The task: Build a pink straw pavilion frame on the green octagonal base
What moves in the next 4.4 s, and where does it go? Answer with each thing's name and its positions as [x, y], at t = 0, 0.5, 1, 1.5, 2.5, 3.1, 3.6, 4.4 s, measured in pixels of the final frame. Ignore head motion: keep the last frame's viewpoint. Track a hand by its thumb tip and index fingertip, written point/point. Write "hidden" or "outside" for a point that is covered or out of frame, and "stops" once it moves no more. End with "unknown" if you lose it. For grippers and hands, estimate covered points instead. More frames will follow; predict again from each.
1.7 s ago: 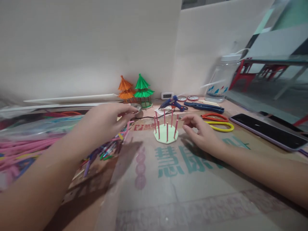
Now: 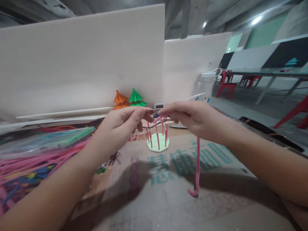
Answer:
pink pipe cleaner: [198, 146] [202, 144] [193, 113] [160, 125] [162, 128] [161, 126] stops
left hand: [149, 111]/[154, 116] [164, 124]/[162, 125] [148, 125]/[150, 132] [157, 128]/[158, 132] [159, 134]/[158, 135] [159, 133]/[160, 130] [157, 131]/[158, 129] [155, 128]/[156, 128]
right hand: [169, 113]/[160, 115] [166, 118]/[161, 120] [174, 119]/[171, 124] [165, 128]/[162, 129] [165, 128]/[165, 129] [165, 126]/[164, 127] stops

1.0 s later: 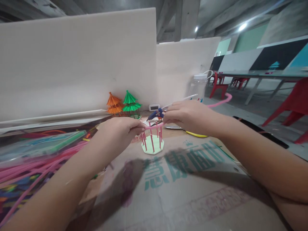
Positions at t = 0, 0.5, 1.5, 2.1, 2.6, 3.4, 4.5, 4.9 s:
pink pipe cleaner: [185, 114] [154, 127] [156, 130] [155, 128] [156, 129] [156, 127] [159, 126] [164, 122]
left hand: [141, 128]/[144, 134] [150, 130]/[152, 134] [153, 136]/[152, 137] [153, 135]/[154, 132] [151, 133]/[152, 131] [148, 130]/[150, 130] [154, 135]/[154, 129] [152, 136]/[150, 136]
right hand: [167, 120]/[165, 125] [158, 129]/[155, 131] [159, 130]/[159, 131] [158, 127]/[158, 129] [161, 127]/[159, 127] [160, 127]/[158, 126] [157, 131]/[154, 129] [159, 129]/[157, 127]

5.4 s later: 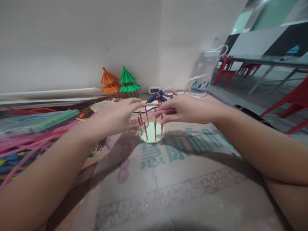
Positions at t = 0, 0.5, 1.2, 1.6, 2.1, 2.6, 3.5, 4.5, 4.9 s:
pink pipe cleaner: [166, 111] [152, 114] [159, 115] [158, 113] [151, 112] [151, 112] [150, 112] [187, 125] [178, 125]
left hand: [142, 125]/[148, 107] [146, 114]/[145, 115] [148, 113]/[146, 119] [152, 115]/[148, 121] [154, 128]/[153, 119] [154, 124]/[153, 127] [146, 122]/[147, 124] unknown
right hand: [159, 120]/[162, 120] [154, 113]/[149, 118] [152, 120]/[154, 121] [149, 121]/[151, 120] [158, 111]/[157, 114] [155, 118]/[152, 120] [156, 110]/[149, 110] [168, 107]/[167, 109] [165, 116]/[168, 119]

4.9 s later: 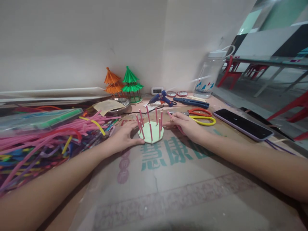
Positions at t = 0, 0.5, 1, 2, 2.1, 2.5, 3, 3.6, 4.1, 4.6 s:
green octagonal base with upright pink sticks: [151, 131] [151, 131] [152, 131] [152, 129] [152, 129] [152, 129] [155, 133] [157, 134] [153, 131] [152, 131]
pink pipe cleaner: [180, 127] [179, 131] [180, 132] [172, 115] [171, 115] [171, 115] [168, 119] [193, 135] [189, 135] [189, 126]
left hand: [146, 140]/[146, 125] [142, 136]/[143, 126] [144, 137]/[145, 128] [143, 135]/[140, 110] [142, 135]/[140, 110] [142, 135]/[140, 111] [146, 138]/[144, 115] [150, 146]/[146, 119] [150, 141]/[143, 125] [145, 135]/[139, 115]
right hand: [167, 118]/[170, 121] [167, 120]/[170, 123] [166, 119]/[169, 122] [169, 117]/[171, 122] [170, 116]/[171, 122] [169, 116]/[172, 122] [165, 121]/[169, 124] [171, 117]/[171, 118] [170, 117]/[167, 117] [172, 110]/[173, 112]

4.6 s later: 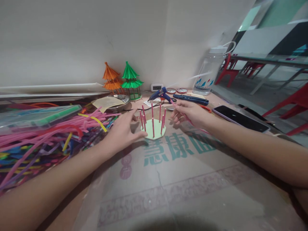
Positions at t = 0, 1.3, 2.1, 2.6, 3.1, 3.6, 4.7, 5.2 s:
pink pipe cleaner: [190, 122] [160, 114] [161, 114] [159, 116] stops
left hand: [147, 131]/[140, 112] [153, 117]/[163, 107] [152, 116]/[163, 109] [154, 116]/[159, 114] [153, 117]/[151, 120] stops
right hand: [173, 106]/[174, 109] [168, 111]/[161, 114] [168, 114]/[161, 116] [167, 115]/[162, 116] stops

